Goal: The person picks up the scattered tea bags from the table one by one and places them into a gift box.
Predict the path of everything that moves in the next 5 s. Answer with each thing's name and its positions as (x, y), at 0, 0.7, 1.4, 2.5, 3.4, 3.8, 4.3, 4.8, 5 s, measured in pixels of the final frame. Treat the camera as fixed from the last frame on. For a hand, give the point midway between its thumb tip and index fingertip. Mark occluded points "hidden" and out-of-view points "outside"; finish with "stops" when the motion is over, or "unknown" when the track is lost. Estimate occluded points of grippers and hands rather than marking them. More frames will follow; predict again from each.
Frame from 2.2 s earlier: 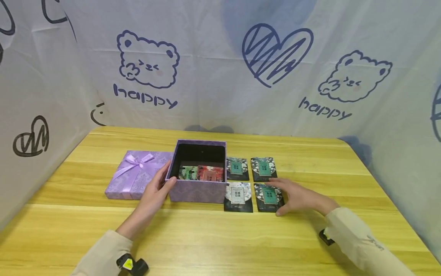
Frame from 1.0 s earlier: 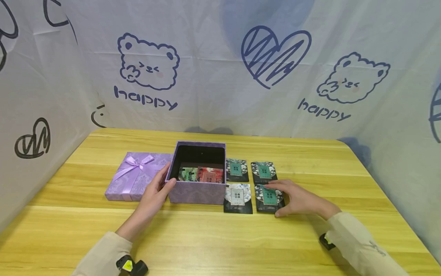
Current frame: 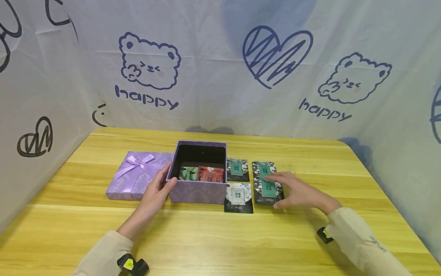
black tea bag with green label: (268, 191) (263, 172) (247, 167) (222, 162) (201, 159) (193, 164) (192, 167) (193, 174) (193, 174)
right hand: (265, 188) (260, 171) (245, 166) (220, 163) (199, 158) (192, 163) (191, 166) (193, 163) (195, 159)

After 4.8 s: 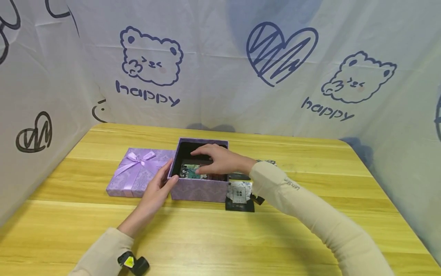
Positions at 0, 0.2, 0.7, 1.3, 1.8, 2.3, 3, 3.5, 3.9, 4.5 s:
black tea bag with green label: (268, 173) (268, 173) (268, 173) (268, 173) (271, 169) (271, 169) (272, 172) (274, 167) (273, 165) (271, 162)
right hand: (194, 161) (197, 157) (220, 145) (249, 155) (260, 166) (263, 169) (263, 170) (264, 165) (263, 164) (261, 162)

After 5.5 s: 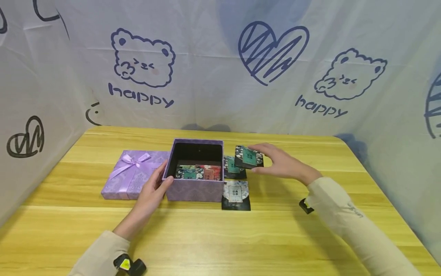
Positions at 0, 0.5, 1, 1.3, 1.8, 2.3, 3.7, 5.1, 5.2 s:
black tea bag with green label: (249, 158) (235, 152) (222, 148) (214, 146) (200, 148) (192, 155) (190, 171) stops
right hand: (246, 157) (233, 153) (221, 147) (212, 145) (199, 145) (192, 152) (204, 154) (234, 190) (235, 192)

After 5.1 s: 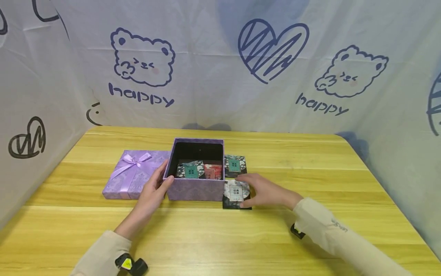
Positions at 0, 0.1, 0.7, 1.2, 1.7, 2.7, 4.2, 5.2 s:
white and black tea bag: (236, 194) (236, 194) (237, 194) (238, 192) (240, 188) (244, 169) hidden hidden
right hand: (235, 189) (235, 190) (236, 192) (237, 191) (239, 188) (244, 170) unknown

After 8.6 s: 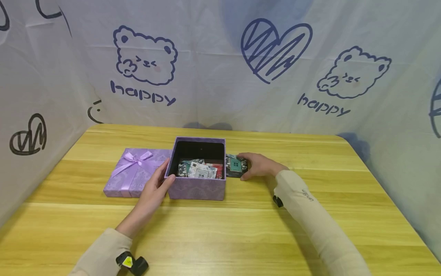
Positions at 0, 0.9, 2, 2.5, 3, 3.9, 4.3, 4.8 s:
black tea bag with teal label: (236, 166) (240, 165) (245, 165) (246, 159) (242, 155) (221, 159) (212, 159) (199, 160)
right hand: (236, 165) (240, 163) (245, 161) (246, 155) (241, 153) (219, 156) (211, 154) (200, 157)

